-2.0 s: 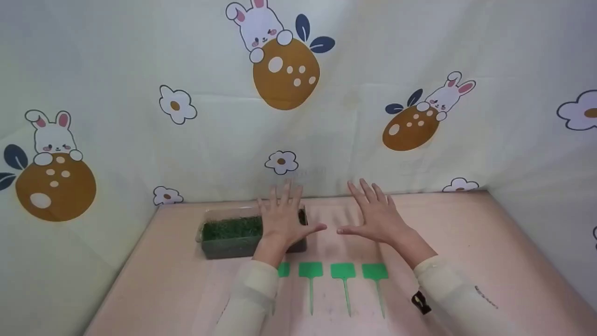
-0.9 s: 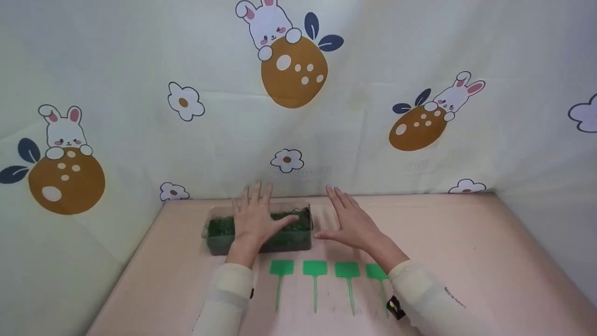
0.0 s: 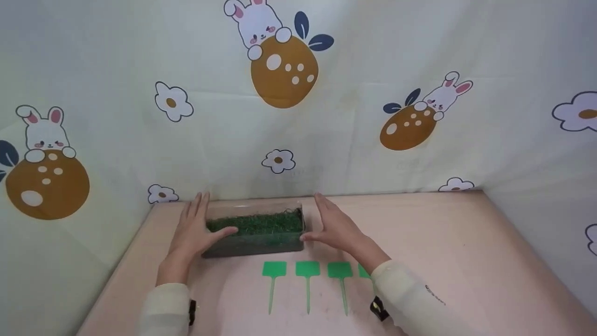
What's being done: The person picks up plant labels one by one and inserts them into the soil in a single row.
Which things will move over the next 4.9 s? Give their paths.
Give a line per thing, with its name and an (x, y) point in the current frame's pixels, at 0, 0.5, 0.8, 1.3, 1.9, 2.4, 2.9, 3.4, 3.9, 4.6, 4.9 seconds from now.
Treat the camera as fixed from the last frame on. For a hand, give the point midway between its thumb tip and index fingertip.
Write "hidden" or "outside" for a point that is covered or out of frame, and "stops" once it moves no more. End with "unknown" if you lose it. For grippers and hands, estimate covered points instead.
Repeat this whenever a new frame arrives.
clear rectangular planter with grass: (252, 231) (251, 231) (251, 231) (262, 230) (293, 228) (314, 226) (326, 227) stops
left hand: (218, 212) (207, 229) (205, 229) (216, 228) (245, 223) (266, 221) (279, 221) stops
right hand: (304, 218) (298, 227) (297, 230) (307, 228) (338, 226) (363, 227) (375, 229) (376, 232) (376, 232) (374, 220) (371, 219)

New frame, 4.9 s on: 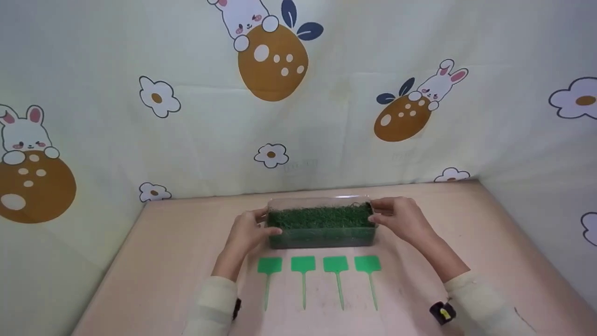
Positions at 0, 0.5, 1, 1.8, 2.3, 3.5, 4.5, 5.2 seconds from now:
right hand: (366, 213) (358, 219) (349, 228) (333, 245) (322, 254) (299, 271) (273, 287) (263, 291)

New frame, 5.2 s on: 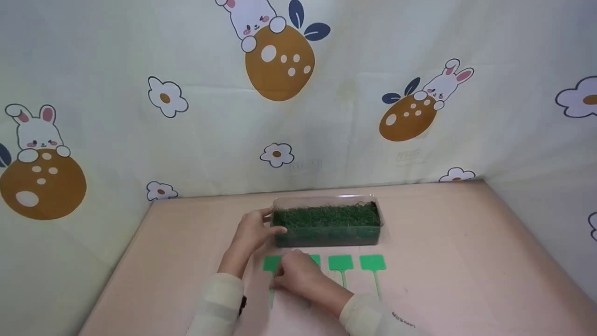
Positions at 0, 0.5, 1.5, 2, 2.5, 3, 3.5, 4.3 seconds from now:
green T-shaped plant label: (272, 268) (268, 267) (266, 270) (271, 263) (278, 259) (283, 251) (286, 238) (290, 206)
right hand: (269, 289) (271, 284) (271, 289) (279, 283) (285, 280) (289, 272) (290, 258) (291, 226)

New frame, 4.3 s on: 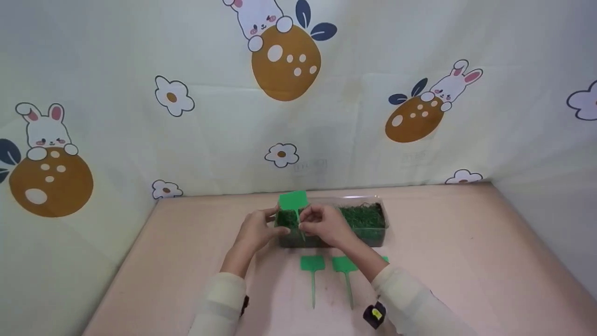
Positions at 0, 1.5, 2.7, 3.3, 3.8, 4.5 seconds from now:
green T-shaped plant label: (295, 206) (287, 197) (285, 204) stops
right hand: (296, 226) (284, 212) (285, 218) stops

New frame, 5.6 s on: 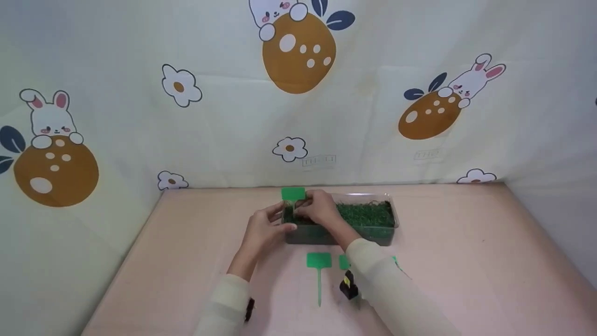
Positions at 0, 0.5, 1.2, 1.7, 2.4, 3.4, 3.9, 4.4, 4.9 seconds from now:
right hand: (293, 210) (296, 209) (307, 209) (314, 206) (322, 205) (323, 210) (322, 214) (321, 217) (319, 225)

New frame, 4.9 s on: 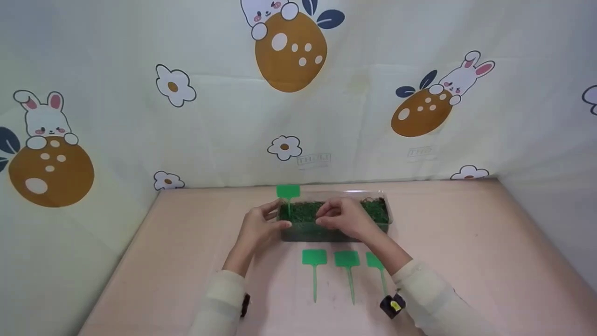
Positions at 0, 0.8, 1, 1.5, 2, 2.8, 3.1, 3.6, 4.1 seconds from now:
right hand: (314, 222) (309, 242) (308, 247) (308, 257) (308, 263) (312, 273) (310, 276) (309, 274) (313, 275)

